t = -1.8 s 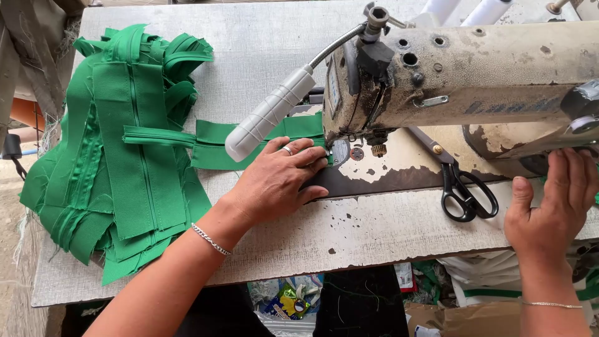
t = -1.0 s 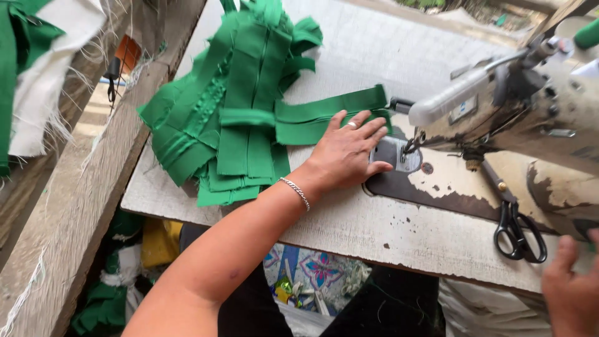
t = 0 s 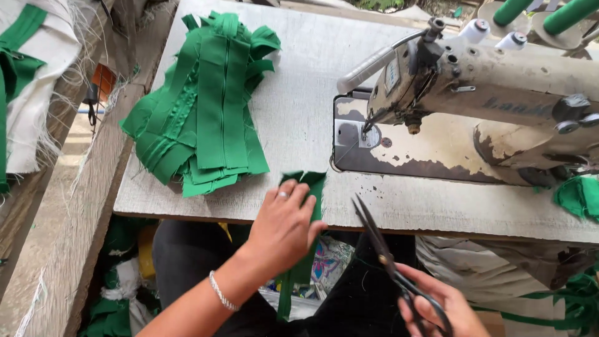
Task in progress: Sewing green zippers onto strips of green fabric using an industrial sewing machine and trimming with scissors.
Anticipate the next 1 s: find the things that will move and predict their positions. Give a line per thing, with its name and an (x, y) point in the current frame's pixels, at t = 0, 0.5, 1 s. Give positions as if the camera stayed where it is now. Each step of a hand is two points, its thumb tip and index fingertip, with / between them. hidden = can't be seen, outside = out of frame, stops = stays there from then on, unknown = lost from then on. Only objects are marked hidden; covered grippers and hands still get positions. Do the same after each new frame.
black-handled scissors: (391, 267) (364, 235) (353, 251)
left hand: (327, 228)/(311, 202) (312, 218)/(313, 200) (302, 184)/(299, 159)
right hand: (420, 300)/(400, 268) (372, 261)/(369, 233) (370, 288)/(361, 259)

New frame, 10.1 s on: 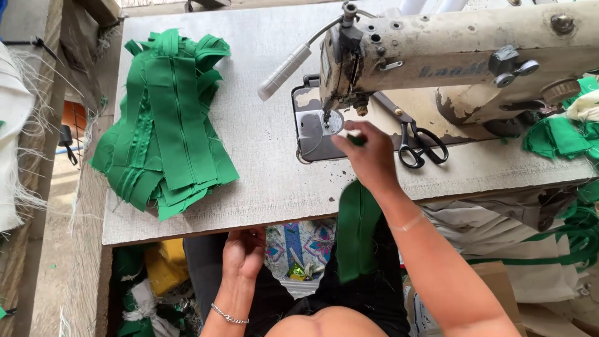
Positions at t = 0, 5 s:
green fabric strip with zipper: (357, 220) (60, 93)
left hand: (245, 222)/(240, 219) outside
right hand: (336, 139)/(343, 134) outside

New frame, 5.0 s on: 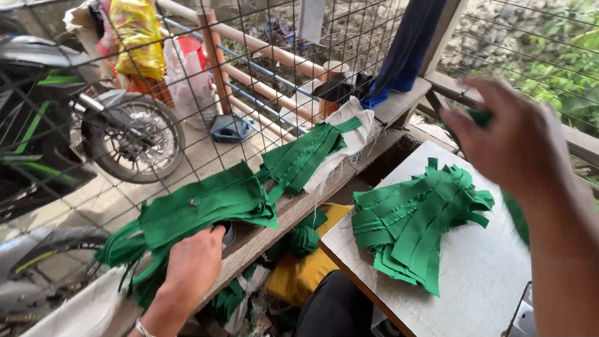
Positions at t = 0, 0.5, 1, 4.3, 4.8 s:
left hand: (222, 245)/(217, 252) (229, 245)/(223, 239) (229, 241)/(224, 239) unknown

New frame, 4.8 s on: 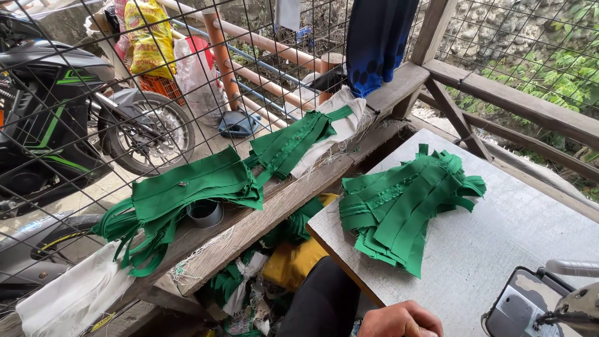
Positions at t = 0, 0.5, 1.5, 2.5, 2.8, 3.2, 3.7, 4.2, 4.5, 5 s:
small metal zipper slider: hidden (441, 336) outside hidden hidden (421, 312) (423, 313) (429, 325) (434, 334) (439, 328)
right hand: (386, 302)/(390, 309) outside outside unknown

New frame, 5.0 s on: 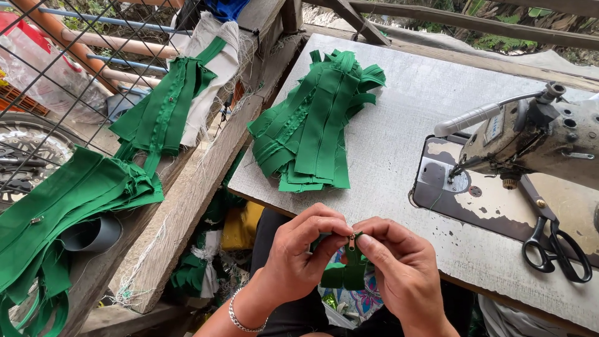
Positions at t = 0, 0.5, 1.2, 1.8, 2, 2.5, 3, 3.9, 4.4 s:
green fabric strip with zipper: (348, 273) (351, 264) (374, 159) (369, 166) (362, 171) (360, 181) stops
small metal zipper slider: (352, 241) (353, 239) hidden hidden hidden (343, 252) (354, 248) (357, 254) (356, 254)
left hand: (342, 236)/(348, 232) (349, 237)/(347, 235) (308, 101)/(301, 97) (323, 217)/(313, 217) (319, 233)/(311, 228) (351, 254)/(340, 254) (361, 254)/(352, 253) (355, 256)/(348, 249) (355, 258)/(348, 254)
right hand: (365, 239)/(356, 238) (364, 235)/(355, 235) (319, 96)/(300, 85) (320, 214)/(309, 188) (338, 217)/(340, 202) (362, 258)/(354, 253) (366, 255)/(362, 259) (368, 249)/(362, 253) (362, 250)/(364, 257)

